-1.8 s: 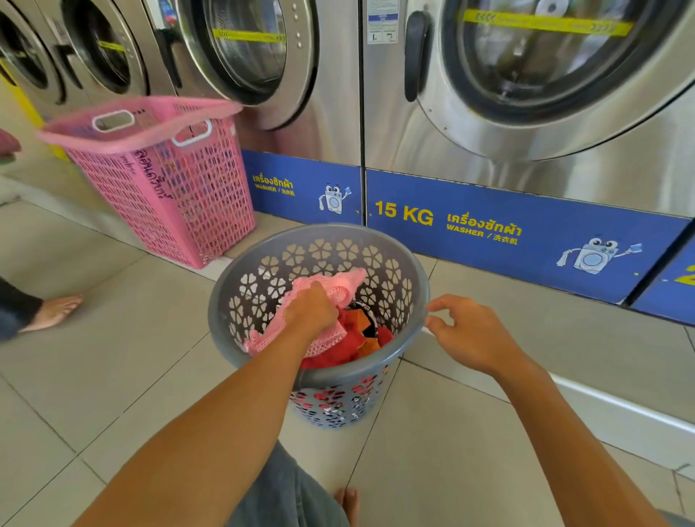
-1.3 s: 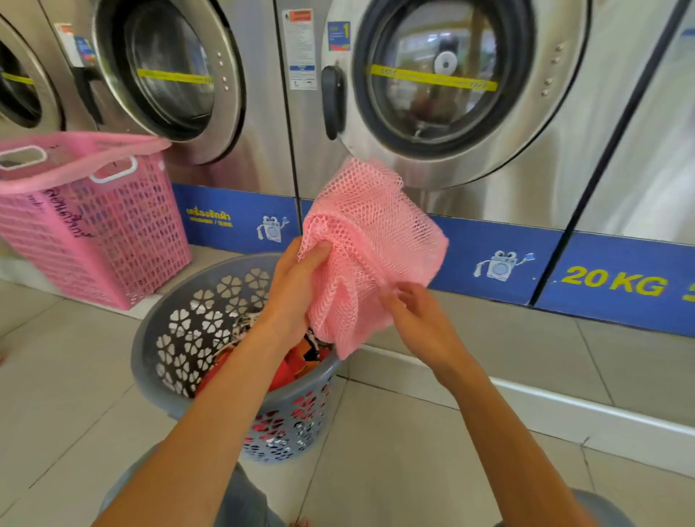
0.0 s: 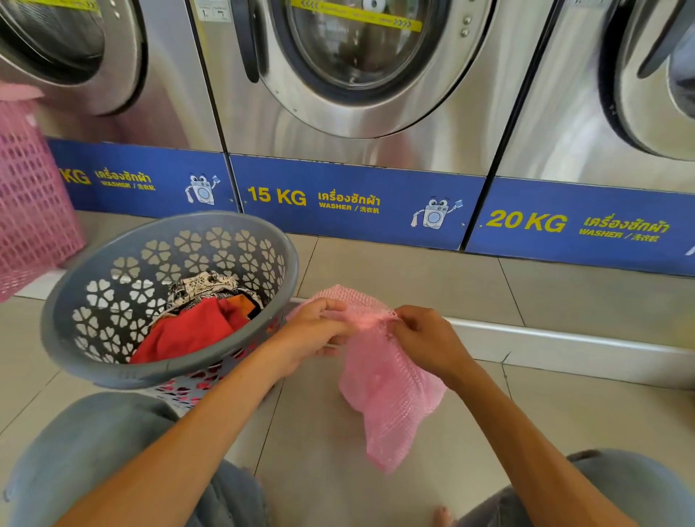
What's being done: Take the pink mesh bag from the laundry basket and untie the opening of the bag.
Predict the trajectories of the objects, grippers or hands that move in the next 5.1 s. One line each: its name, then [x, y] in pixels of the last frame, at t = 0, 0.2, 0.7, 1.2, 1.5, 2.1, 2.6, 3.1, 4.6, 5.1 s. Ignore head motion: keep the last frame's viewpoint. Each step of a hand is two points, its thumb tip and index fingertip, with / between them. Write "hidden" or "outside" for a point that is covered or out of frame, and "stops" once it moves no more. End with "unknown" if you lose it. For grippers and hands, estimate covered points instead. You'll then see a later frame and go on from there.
pink mesh bag: [382, 375] [390, 380] [393, 405] [398, 373] [394, 379] [373, 392] [353, 409] [352, 405] [355, 394] [335, 349]
left hand: [357, 330]/[352, 311] [347, 345]/[347, 325] [351, 365]/[353, 361] [347, 336]/[356, 336] [362, 339]/[368, 322] [325, 293]/[332, 290] [351, 313]/[349, 304] [351, 328]/[345, 306] [317, 293]/[329, 283] [277, 258]/[291, 244]
right hand: [392, 319]/[384, 330] [392, 312]/[383, 323] [387, 311]/[378, 316] [404, 287]/[398, 292] [398, 285]/[396, 295] [384, 298]/[382, 302] [344, 331]/[351, 324] [355, 329]/[359, 329] [391, 327]/[395, 333] [434, 368]/[442, 370]

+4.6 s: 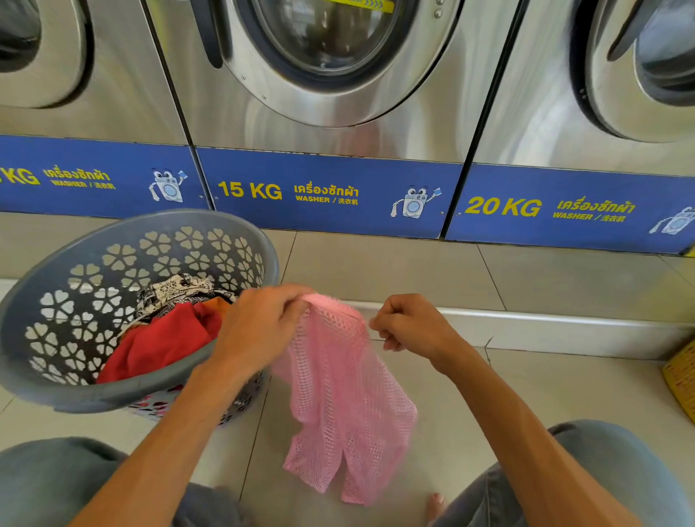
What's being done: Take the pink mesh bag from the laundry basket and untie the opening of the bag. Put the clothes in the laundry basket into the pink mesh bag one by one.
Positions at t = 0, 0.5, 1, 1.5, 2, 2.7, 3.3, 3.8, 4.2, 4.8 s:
pink mesh bag: [345, 397] [322, 351] [333, 403] [352, 420] [352, 404] [356, 387] [342, 422] [351, 397] [352, 420] [340, 398]
left hand: [300, 294]/[312, 282] [254, 259]/[268, 243] [338, 326]/[349, 312] [334, 348]/[321, 363] [316, 311]/[323, 318] [300, 305]/[312, 304] [309, 314]/[317, 319] [300, 335]/[315, 336] [324, 364]/[323, 349] [202, 349]/[189, 306]
right hand: [379, 323]/[383, 329] [423, 361]/[431, 362] [349, 338]/[354, 356] [352, 305]/[360, 325] [369, 319]/[366, 332] [384, 307]/[379, 319] [331, 364]/[328, 343] [349, 340]/[345, 302] [333, 323]/[311, 310] [353, 294]/[345, 263]

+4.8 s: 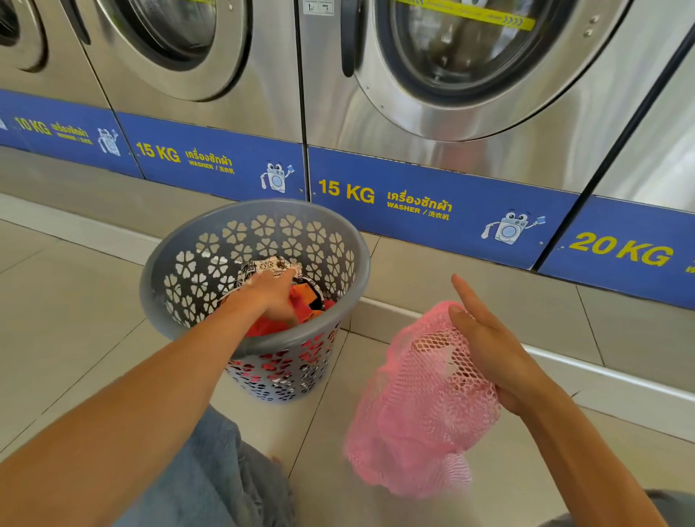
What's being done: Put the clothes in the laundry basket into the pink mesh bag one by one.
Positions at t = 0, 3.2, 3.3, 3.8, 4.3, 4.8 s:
pink mesh bag: [421, 407] [465, 370] [457, 368] [440, 412] [400, 405] [383, 388]
plain red garment: [271, 318] [384, 369] [377, 390] [374, 396] stops
left hand: [293, 327]/[286, 286] [359, 362]/[341, 363] [371, 378]/[346, 374] [387, 401]/[380, 353] [325, 298]/[326, 298] [287, 339]/[304, 298]
right hand: [452, 308]/[447, 275] [498, 311]/[482, 269] [509, 304]/[496, 263] [486, 325]/[474, 293] [407, 305]/[400, 268] [389, 301]/[383, 269]

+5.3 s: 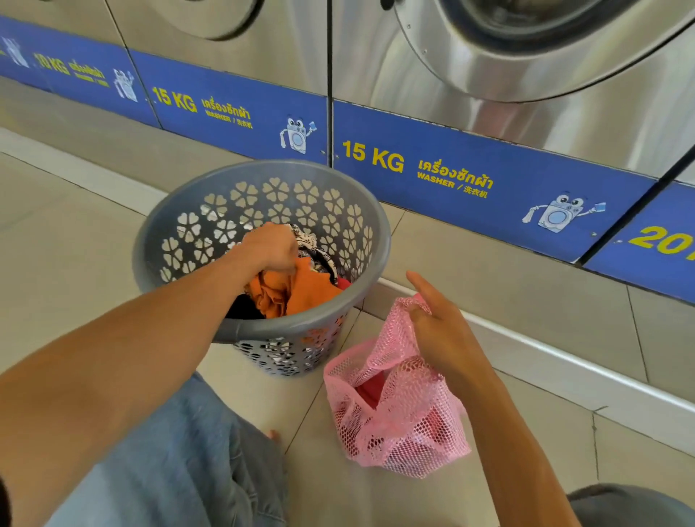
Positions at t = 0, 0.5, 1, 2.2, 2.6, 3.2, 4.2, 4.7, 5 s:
pink mesh bag: [396, 404] [411, 415] [413, 422] [459, 465] [472, 434] [522, 406] [437, 440] [407, 431] [386, 411]
orange garment: [291, 289] [320, 199] [338, 326] [462, 404] [440, 386] [425, 374] [436, 403] stops
left hand: [290, 273]/[287, 271] [298, 90]/[307, 92] [375, 265]/[346, 274] [455, 327]/[457, 344] unknown
right hand: [417, 299]/[409, 263] [459, 307]/[447, 273] [461, 309]/[447, 275] [498, 317]/[479, 288] [479, 353]/[457, 317] [550, 342]/[530, 307] [473, 330]/[469, 285] [420, 314]/[425, 269] [401, 297]/[403, 263]

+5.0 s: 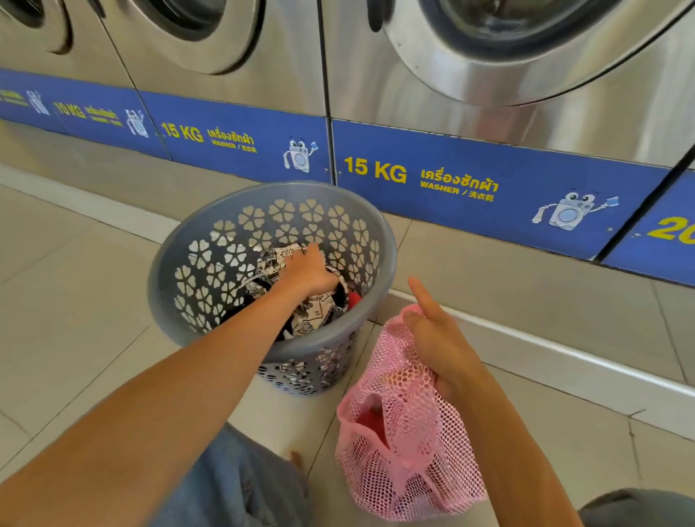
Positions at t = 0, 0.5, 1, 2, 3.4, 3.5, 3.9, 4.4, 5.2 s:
pink mesh bag: [404, 429] [388, 412] [389, 415] [424, 437] [450, 459] [452, 458] [498, 499] [495, 456] [446, 456]
black and cream patterned garment: [299, 293] [297, 294] [300, 290] [330, 209] hidden hidden [446, 420] [453, 387] [439, 466]
left hand: [336, 284]/[318, 248] [324, 325]/[304, 299] [321, 332]/[327, 273] [294, 189]/[319, 190] unknown
right hand: [410, 310]/[410, 275] [390, 301]/[388, 266] [396, 305]/[398, 271] [450, 326]/[445, 285] [513, 344]/[506, 302] [516, 346]/[509, 304] [536, 351]/[531, 309] [546, 352]/[539, 306] [479, 332]/[477, 291]

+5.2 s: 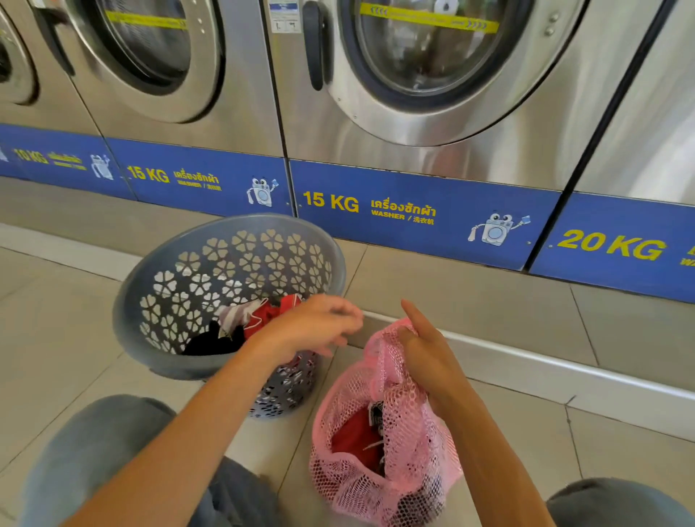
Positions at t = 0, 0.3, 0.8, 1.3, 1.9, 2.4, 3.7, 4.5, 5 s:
pink mesh bag: [386, 435] [363, 429] [350, 402] [358, 398] [381, 416] [391, 430] [405, 434] [408, 441] [421, 466]
red garment with white trim: [269, 315] [269, 315] [291, 329] [286, 330] [292, 260] [324, 320] [341, 353] [335, 332] [397, 409]
left hand: [361, 321]/[366, 318] [314, 295]/[323, 292] [307, 324]/[306, 308] [310, 324]/[300, 322] [273, 238]/[290, 225] [334, 302]/[332, 294] [348, 343]/[331, 314] [326, 287]/[322, 283] [409, 367]/[406, 377]
right hand: [406, 326]/[405, 294] [370, 312]/[371, 284] [355, 309]/[356, 283] [361, 312]/[361, 285] [400, 314]/[399, 291] [425, 326]/[422, 303] [440, 329]/[428, 310] [435, 322]/[433, 301] [441, 338]/[439, 301]

